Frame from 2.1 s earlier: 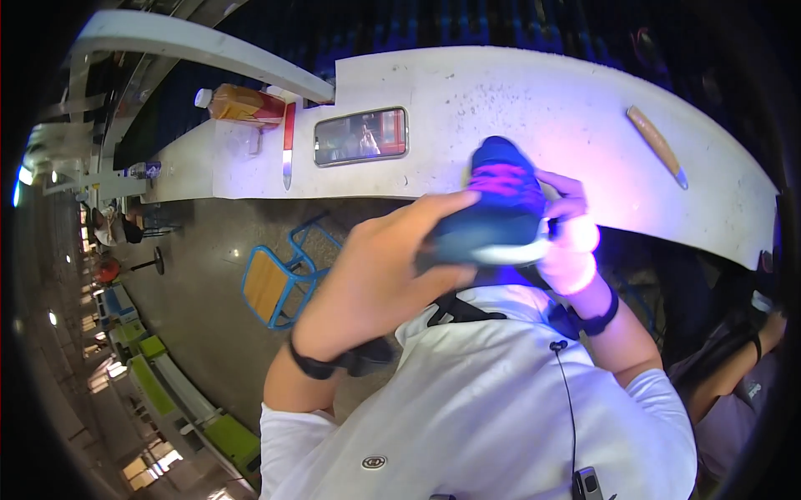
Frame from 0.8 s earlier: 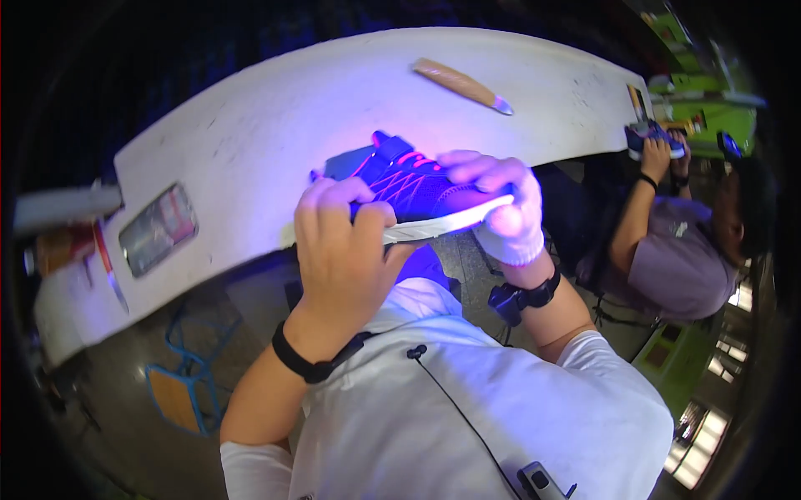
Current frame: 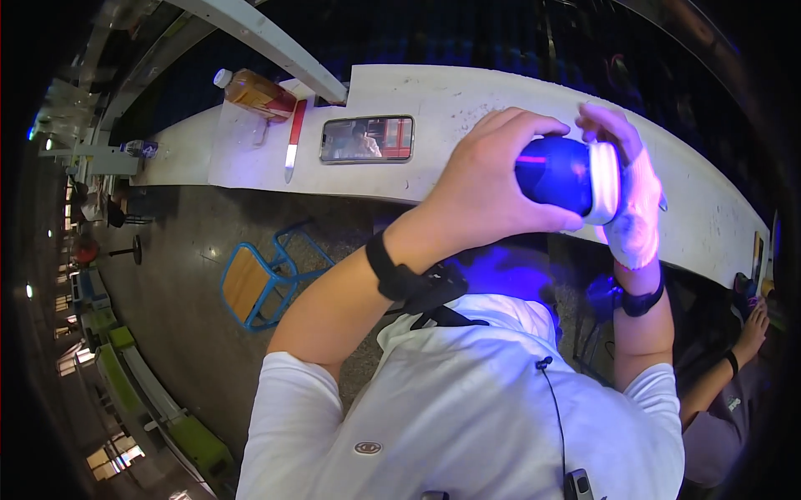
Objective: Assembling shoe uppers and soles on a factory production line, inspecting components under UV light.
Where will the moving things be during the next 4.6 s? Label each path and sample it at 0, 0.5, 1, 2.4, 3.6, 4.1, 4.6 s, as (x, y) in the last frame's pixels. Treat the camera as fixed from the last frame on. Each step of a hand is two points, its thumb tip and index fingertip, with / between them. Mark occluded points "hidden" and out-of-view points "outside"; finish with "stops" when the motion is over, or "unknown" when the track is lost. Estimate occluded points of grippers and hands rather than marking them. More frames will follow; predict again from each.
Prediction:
navy sneaker with pink laces and white sole: (563, 177) (525, 140) (615, 160) hidden hidden hidden hidden
navy shoe upper with pink laces: hidden hidden hidden hidden (510, 146) (489, 148) (539, 140)
left hand: (563, 223)/(562, 130) (536, 172)/(515, 129) (598, 199)/(590, 134) (498, 162)/(488, 125) (520, 181)/(529, 130) (527, 198)/(520, 156) (550, 174)/(545, 129)
right hand: (588, 192)/(581, 118) (561, 78)/(536, 80) (653, 141)/(621, 126) unknown

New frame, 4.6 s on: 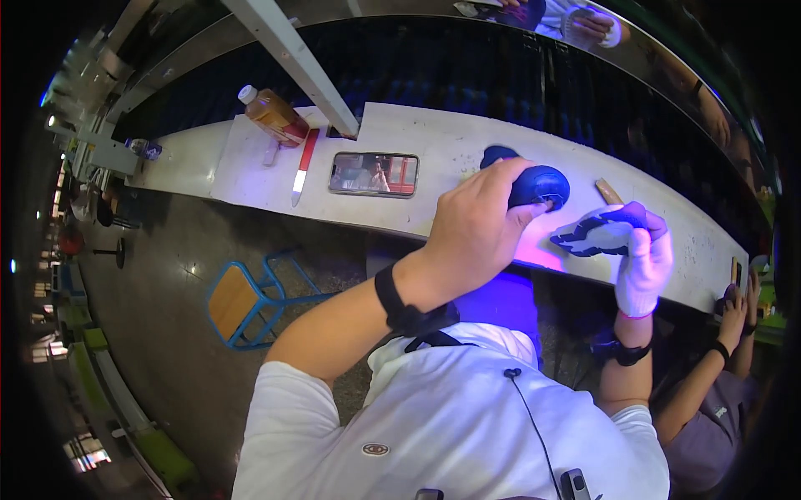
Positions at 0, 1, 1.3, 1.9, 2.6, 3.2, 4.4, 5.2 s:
navy shoe upper with pink laces: (528, 185) (523, 246) (517, 240) (466, 245) (438, 247) (545, 247) (542, 250) (568, 245)
white and dark shoe sole: (598, 234) (527, 294) (518, 289) (458, 286) (442, 282) (545, 292) (547, 292) (567, 270)
left hand: (535, 214)/(534, 176) (515, 309)/(485, 283) (510, 291)/(503, 253) (475, 320)/(474, 254) (440, 290)/(410, 232) (499, 301)/(525, 256) (543, 306)/(532, 269) (555, 278)/(562, 246)
right hand: (637, 229)/(628, 207) (522, 305)/(552, 286) (498, 305)/(537, 289) (477, 283)/(496, 260) (458, 269)/(470, 262) (535, 321)/(557, 257) (530, 317)/(568, 269) (588, 279)/(597, 253)

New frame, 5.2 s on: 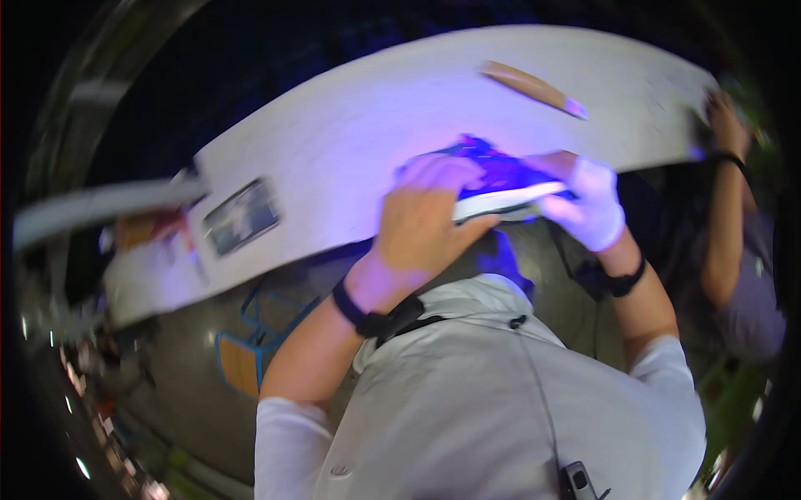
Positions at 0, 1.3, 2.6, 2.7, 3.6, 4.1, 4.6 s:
navy shoe upper with pink laces: (486, 172) (373, 131) (406, 35) outside (413, 78) (410, 116) (384, 172)
white and dark shoe sole: (498, 204) (432, 138) (420, 169) (430, 58) hidden hidden hidden
left hand: (487, 220)/(475, 182) (407, 154)/(364, 124) (329, 241)/(263, 153) (345, 209)/(283, 143) (383, 179)/(373, 187) (412, 174)/(375, 122) (427, 182)/(388, 152)
right hand: (533, 201)/(531, 160) (348, 72)/(341, 77) (536, 78)/(537, 2) unknown

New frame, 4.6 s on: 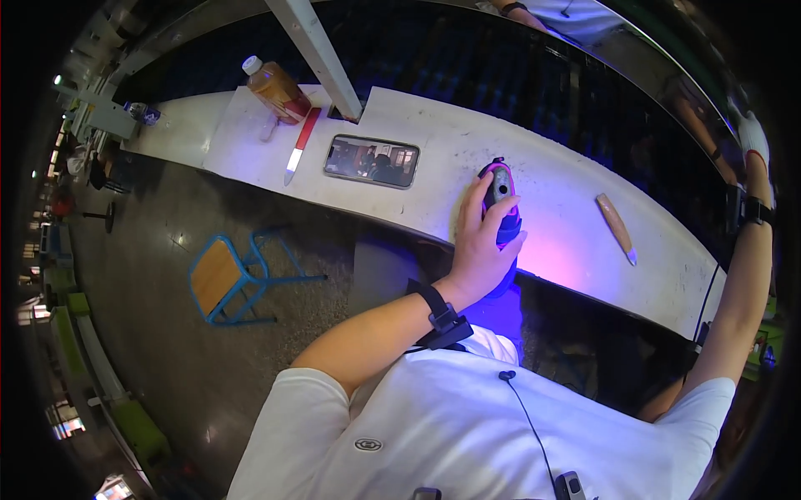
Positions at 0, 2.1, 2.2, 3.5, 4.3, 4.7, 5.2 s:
navy shoe upper with pink laces: (501, 212) (527, 260) (529, 259) (437, 251) (549, 260) stops
white and dark shoe sole: hidden (522, 304) (523, 303) (429, 287) (554, 300) (547, 298) (556, 302)
left hand: (520, 239)/(517, 201) (507, 318)/(473, 285) (510, 317)/(482, 279) (428, 303)/(415, 217) (513, 307)/(544, 259) (539, 314)/(524, 278) (553, 313)/(536, 285)

